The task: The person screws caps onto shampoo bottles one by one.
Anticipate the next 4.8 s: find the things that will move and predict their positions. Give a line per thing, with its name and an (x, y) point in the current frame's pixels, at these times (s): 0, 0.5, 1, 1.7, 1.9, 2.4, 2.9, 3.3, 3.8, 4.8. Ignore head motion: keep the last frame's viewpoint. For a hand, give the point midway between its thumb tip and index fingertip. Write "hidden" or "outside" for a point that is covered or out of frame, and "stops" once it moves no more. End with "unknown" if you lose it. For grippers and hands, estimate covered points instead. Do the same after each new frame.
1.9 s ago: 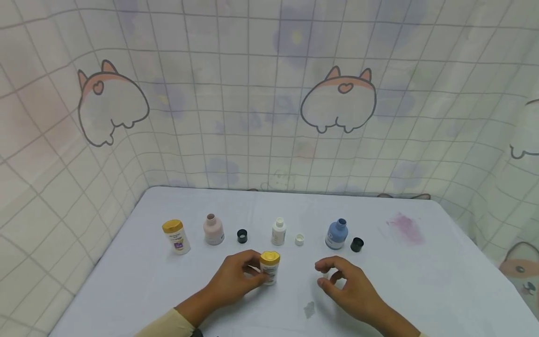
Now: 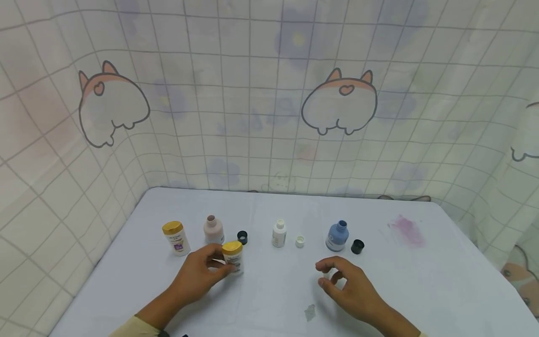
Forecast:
white bottle with yellow lid: (233, 257) (221, 256) (208, 254) (196, 253) (194, 253) (188, 254) (183, 254) stops
left hand: (234, 257) (222, 256) (210, 256) (199, 254) (197, 254) (191, 255) (186, 254) (184, 255) (182, 254) (207, 262)

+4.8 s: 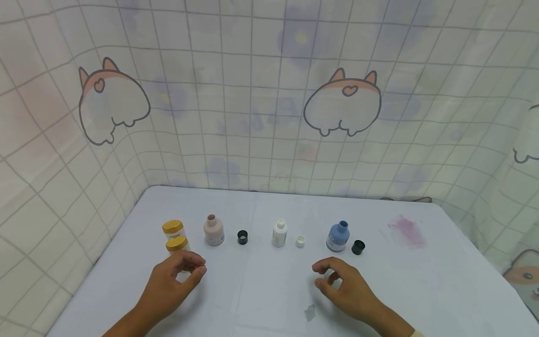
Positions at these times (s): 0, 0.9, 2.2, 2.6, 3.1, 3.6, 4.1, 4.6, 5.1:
left hand: (207, 261) (221, 248) (217, 231) (216, 229) stops
right hand: (311, 272) (302, 268) (264, 252) (257, 248) (251, 241) (245, 234) stops

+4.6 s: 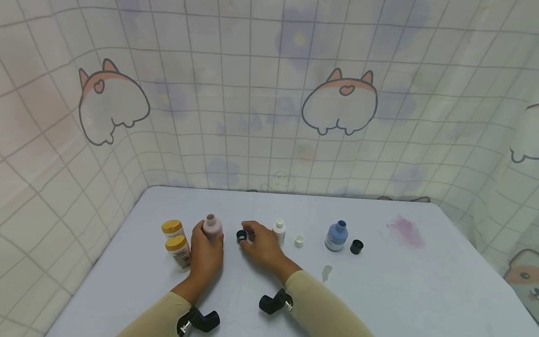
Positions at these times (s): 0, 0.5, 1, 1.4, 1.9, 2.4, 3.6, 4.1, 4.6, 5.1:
pink bottle: (213, 230) (213, 230) (215, 231) (220, 234) (225, 239) (233, 247) (258, 261) (265, 264) (271, 267) (276, 271)
black bottle cap: (242, 236) (241, 237) (245, 242) (252, 246) (257, 252) (263, 255) (283, 258) (288, 260) (292, 262) (297, 262)
left hand: (214, 225) (214, 225) (216, 226) (221, 229) (227, 235) (236, 242) (259, 255) (266, 259) (273, 263) (276, 266)
right hand: (242, 231) (242, 233) (245, 239) (251, 244) (256, 250) (262, 253) (281, 255) (286, 257) (290, 259) (294, 260)

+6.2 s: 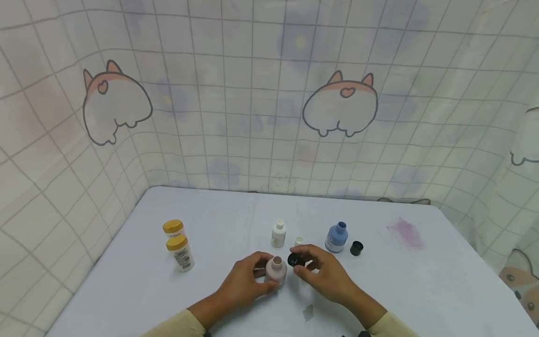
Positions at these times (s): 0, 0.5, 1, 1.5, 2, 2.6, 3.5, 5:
black bottle cap: (296, 260) (294, 259) (295, 260) (294, 259) (290, 259) (286, 260) stops
right hand: (292, 256) (291, 255) (291, 257) (289, 256) (286, 255) (283, 256) stops

